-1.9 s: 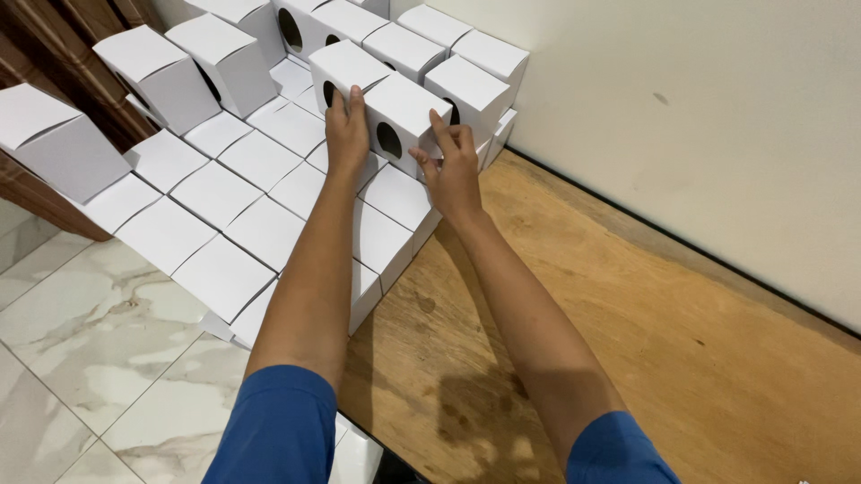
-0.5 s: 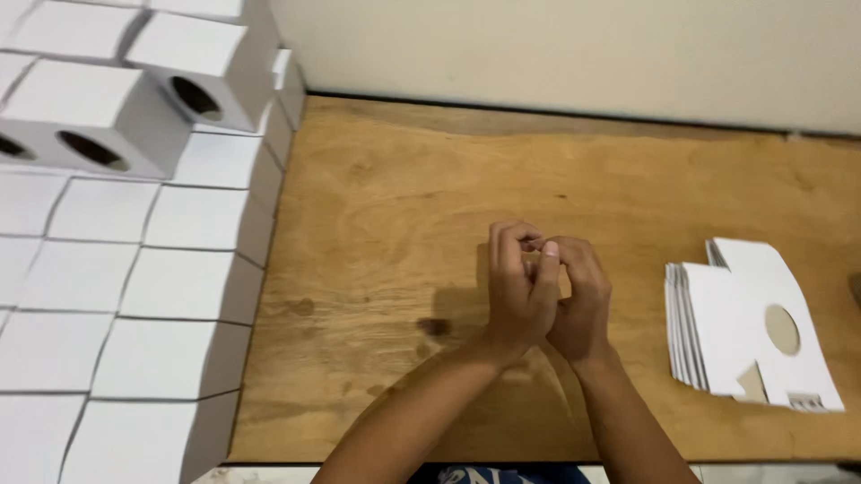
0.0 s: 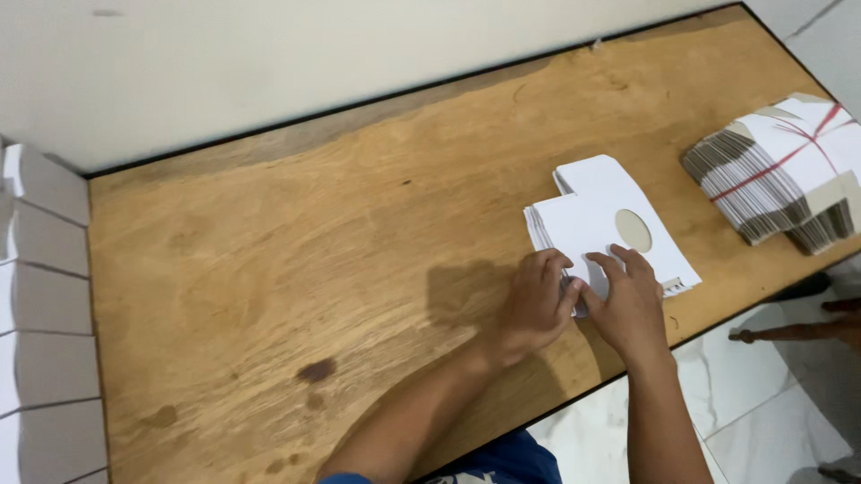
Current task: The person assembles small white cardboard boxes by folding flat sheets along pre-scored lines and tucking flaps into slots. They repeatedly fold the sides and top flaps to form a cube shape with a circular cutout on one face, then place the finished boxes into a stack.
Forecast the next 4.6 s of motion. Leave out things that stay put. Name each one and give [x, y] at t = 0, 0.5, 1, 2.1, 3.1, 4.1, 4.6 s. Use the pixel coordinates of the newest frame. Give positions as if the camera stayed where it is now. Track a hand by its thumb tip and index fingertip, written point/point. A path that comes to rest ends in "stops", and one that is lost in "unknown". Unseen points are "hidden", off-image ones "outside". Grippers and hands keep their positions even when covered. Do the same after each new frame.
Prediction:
white cardboard box blank with round cutout: [612, 231] [636, 232] [724, 236] [342, 199] [322, 235] [329, 254] [349, 152]
left hand: [579, 282]/[570, 266] [583, 289]/[577, 269] [625, 326]/[591, 272] [382, 217]/[341, 150] [375, 194]/[357, 158] [341, 182]/[340, 198] [287, 172]/[269, 160]
right hand: [581, 285]/[590, 259] [590, 304]/[599, 279] [851, 273]/[821, 288] [404, 224]/[457, 106] [415, 216]/[449, 246] [419, 259]/[448, 281] [490, 160]/[507, 208]

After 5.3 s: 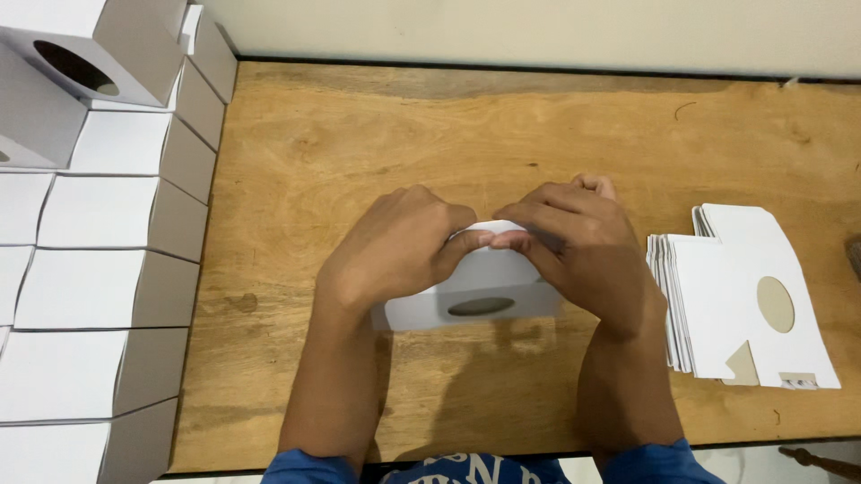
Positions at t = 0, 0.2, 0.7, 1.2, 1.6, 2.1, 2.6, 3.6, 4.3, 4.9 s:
white cardboard box blank with round cutout: [474, 276] [467, 277] [489, 226] [480, 146] [462, 151] [531, 147] [549, 148] [475, 90] [528, 105] [549, 97]
left hand: [492, 234]/[453, 251] [486, 238]/[428, 261] [440, 163]/[428, 128] [459, 152]/[410, 98] [429, 122]/[363, 76] [452, 124]/[342, 79] [560, 250]/[534, 149] [468, 144]/[465, 142] [533, 189]/[508, 124] [456, 137]/[442, 47]
right hand: [493, 236]/[500, 223] [503, 228]/[506, 246] [578, 184]/[556, 168] [625, 143]/[607, 117] [587, 258]/[565, 138] [627, 182]/[600, 138] [587, 192]/[600, 148] [560, 201]/[622, 112] [558, 188]/[610, 111] [578, 182]/[617, 111]

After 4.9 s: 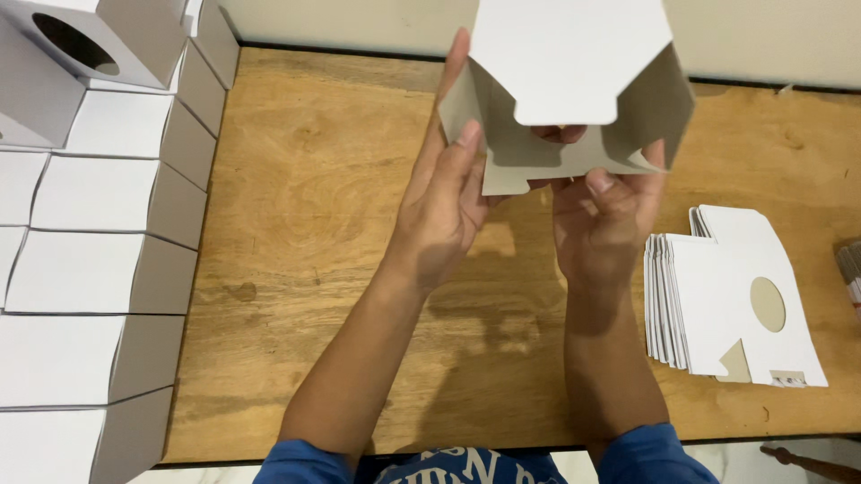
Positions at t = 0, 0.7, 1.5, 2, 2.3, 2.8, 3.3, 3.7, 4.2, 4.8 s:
white cardboard box blank with round cutout: [565, 87] [625, 100] [593, 111] [583, 96] [584, 100] [542, 125] [527, 126] [578, 82] [529, 105] [569, 111]
left hand: [475, 123]/[460, 33] [580, 194]/[550, 103] [529, 154]/[435, 59] [587, 201]/[499, 113] [517, 173]/[476, 70] [530, 157]/[493, 185] [524, 155]/[471, 177] [548, 163]/[522, 168] [495, 135]/[487, 143] [595, 214]/[554, 180]
right hand: [590, 173]/[628, 105] [618, 150]/[617, 112] [558, 168]/[560, 158] [548, 157]/[560, 113] [561, 137]/[565, 110] [559, 153]/[546, 167] [562, 159]/[569, 169] [569, 152]/[578, 144] [660, 180]/[635, 179] [585, 161]/[673, 135]

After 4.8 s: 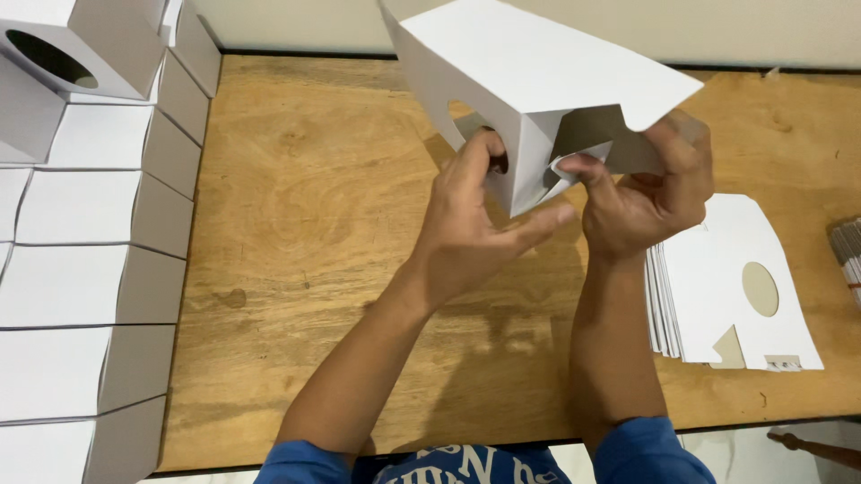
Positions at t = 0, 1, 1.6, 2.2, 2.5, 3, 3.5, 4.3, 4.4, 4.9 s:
white cardboard box blank with round cutout: [538, 101] [565, 94] [565, 174] [520, 173] [517, 164] [498, 107] [538, 101] [496, 205] [498, 207] [492, 198]
left hand: [566, 203]/[527, 171] [559, 189]/[553, 153] [524, 185]/[523, 121] [477, 183]/[474, 140] [471, 179]/[470, 127] [425, 109]/[427, 106] [542, 217]/[437, 72] [480, 244]/[506, 145] [482, 245]/[508, 147] [485, 247]/[516, 154]
right hand: [559, 150]/[643, 120] [610, 127]/[626, 101] [617, 130]/[607, 126] [570, 173]/[537, 147] [564, 144]/[564, 129] [521, 184]/[609, 134] [552, 146]/[643, 73] [593, 221]/[567, 202] [595, 230]/[565, 206] [529, 205]/[552, 171]

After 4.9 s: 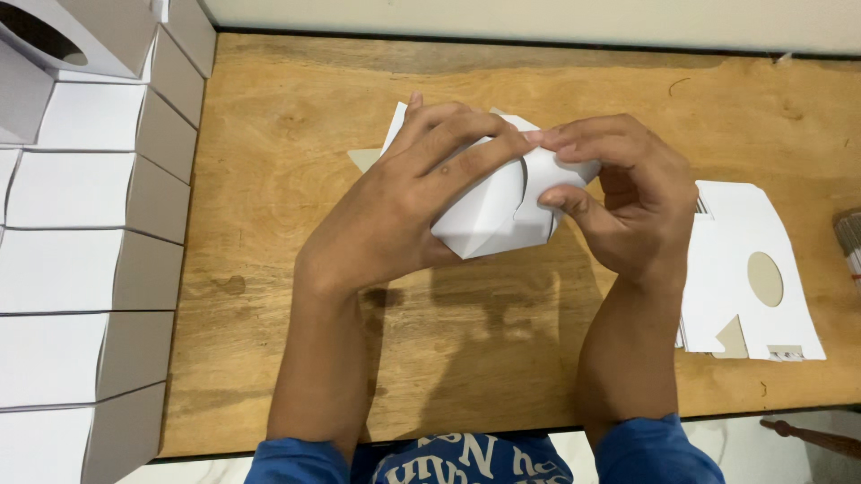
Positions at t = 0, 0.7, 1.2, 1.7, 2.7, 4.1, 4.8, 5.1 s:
white cardboard box blank with round cutout: [500, 186] [506, 185] [514, 160] [481, 221] [473, 210] [497, 218] [488, 231] [493, 250]
left hand: [492, 237]/[528, 139] [498, 239]/[517, 133] [521, 206]/[552, 154] [460, 295]/[485, 244] [462, 262]/[469, 251] [481, 281]/[467, 268] [430, 261]/[419, 223] [465, 309]/[467, 263]
right hand: [538, 193]/[563, 158] [553, 168]/[578, 135] [589, 166]/[582, 149] [499, 264]/[508, 249] [520, 259]/[493, 254] [493, 276]/[482, 274] [498, 288]/[487, 269] [530, 272]/[515, 249]

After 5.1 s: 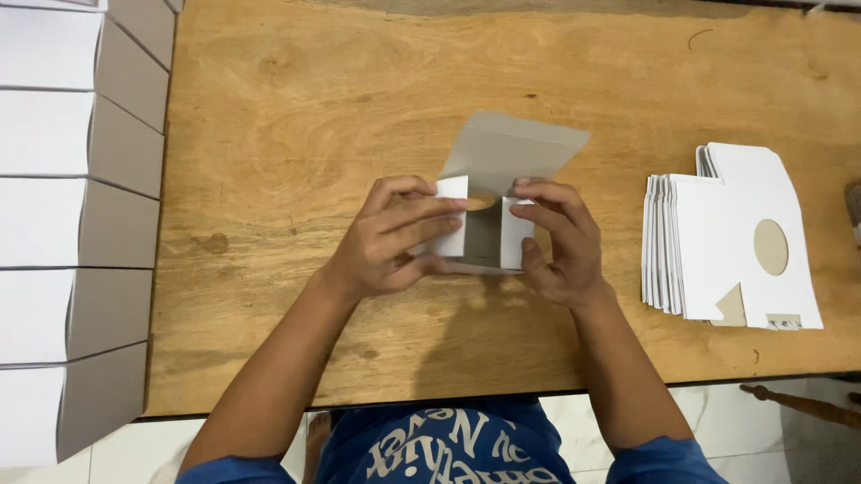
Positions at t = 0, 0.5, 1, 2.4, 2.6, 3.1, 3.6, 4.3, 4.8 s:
white cardboard box blank with round cutout: [490, 208] [483, 233] [493, 233] [497, 264] [515, 240] [504, 233] stops
left hand: [457, 271]/[462, 222] [442, 257]/[444, 249] [469, 261]/[438, 240] [504, 213]/[508, 229] [510, 192]/[511, 210] [488, 281]/[466, 188] [481, 293]/[488, 206] [478, 294]/[493, 223] [488, 274]/[498, 231]
right hand: [528, 234]/[513, 209] [509, 246]/[500, 238] [529, 218]/[579, 199] [547, 206]/[554, 209] [569, 194]/[556, 201] [525, 242]/[530, 232] [515, 270]/[511, 258] [520, 273]/[504, 270] [516, 256]/[527, 225]

